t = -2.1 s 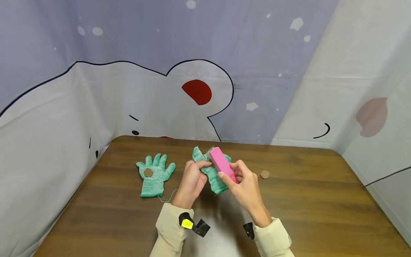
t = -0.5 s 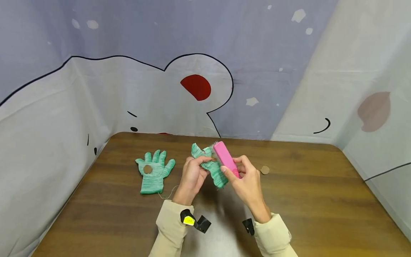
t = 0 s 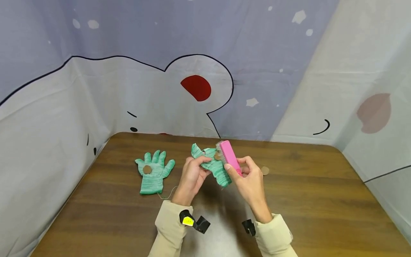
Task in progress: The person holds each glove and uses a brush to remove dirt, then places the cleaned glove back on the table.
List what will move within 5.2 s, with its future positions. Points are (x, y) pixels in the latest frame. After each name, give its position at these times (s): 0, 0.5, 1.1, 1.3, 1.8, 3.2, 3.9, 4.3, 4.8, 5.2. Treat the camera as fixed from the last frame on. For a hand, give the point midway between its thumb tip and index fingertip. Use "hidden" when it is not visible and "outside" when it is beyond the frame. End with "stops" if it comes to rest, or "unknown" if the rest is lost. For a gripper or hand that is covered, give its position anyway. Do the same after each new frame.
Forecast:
pink scrub brush: (231, 158) (223, 162) (231, 159) (233, 159) (226, 161) (230, 157) (233, 159) (234, 159) (226, 162) (230, 159)
left hand: (212, 156) (213, 157) (208, 158) (209, 154) (212, 150) (208, 150) stops

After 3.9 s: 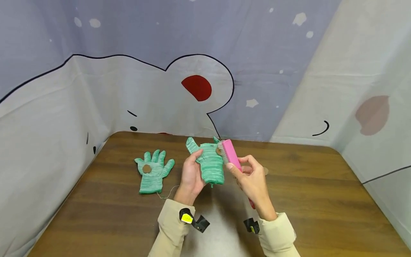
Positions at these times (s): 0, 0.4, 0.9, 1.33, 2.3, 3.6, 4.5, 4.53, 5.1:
green knit glove: (210, 160) (214, 159) (211, 159) (212, 158) (218, 157) (178, 151) (191, 170) (191, 170) (189, 175)
brown round dirt patch: (219, 151) (220, 152) hidden hidden hidden (202, 228) stops
left hand: (207, 150) (206, 150) (207, 149) (206, 148) (202, 151) (181, 155) (200, 173) (201, 175) (156, 157)

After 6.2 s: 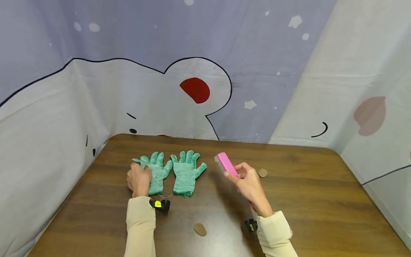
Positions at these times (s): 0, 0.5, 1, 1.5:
green knit glove with loose thread: (155, 173) (165, 162) (183, 158) (198, 160)
brown round dirt patch: (152, 162) (155, 155) (172, 150) (190, 155)
left hand: (143, 167) (156, 150) (174, 145) (190, 151)

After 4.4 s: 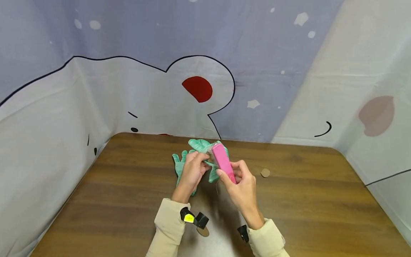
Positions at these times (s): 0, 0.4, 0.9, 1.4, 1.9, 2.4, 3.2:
green knit glove with loose thread: (211, 155) (210, 154) (211, 146) (211, 146) (210, 145) (211, 146) (211, 154)
left hand: (208, 157) (209, 155) (206, 155) (207, 154) (204, 152) (204, 152) (206, 147)

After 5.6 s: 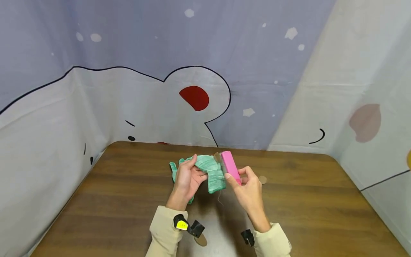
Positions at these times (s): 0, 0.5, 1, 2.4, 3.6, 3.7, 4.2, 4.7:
pink scrub brush: (231, 168) (230, 165) (226, 170) (232, 165) (218, 170) (218, 170) (213, 173) (221, 168)
green knit glove with loose thread: (211, 169) (213, 169) (212, 169) (213, 170) (206, 168) (206, 168) (193, 170) (199, 166)
brown round dirt patch: (218, 157) (211, 163) hidden hidden hidden hidden (222, 169) hidden
left hand: (202, 156) (202, 156) (206, 158) (202, 156) (206, 162) (209, 164) (205, 164) (204, 164)
right hand: (229, 175) (229, 172) (225, 175) (232, 172) (218, 178) (219, 178) (214, 181) (221, 175)

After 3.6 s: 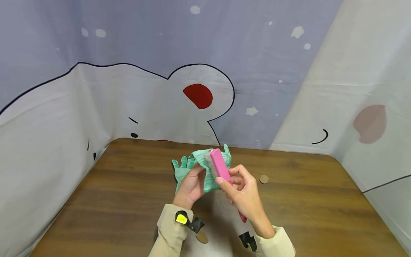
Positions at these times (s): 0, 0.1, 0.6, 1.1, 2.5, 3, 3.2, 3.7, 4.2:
pink scrub brush: (221, 168) (221, 169) (216, 171) (224, 167) (226, 167) (224, 168) (225, 167) (230, 165) (222, 169)
green knit glove with loose thread: (209, 166) (209, 167) (196, 168) (202, 164) (212, 168) (211, 165) (210, 165) (213, 165) (206, 163)
right hand: (222, 176) (222, 177) (218, 180) (224, 174) (225, 172) (223, 173) (225, 172) (230, 169) (224, 173)

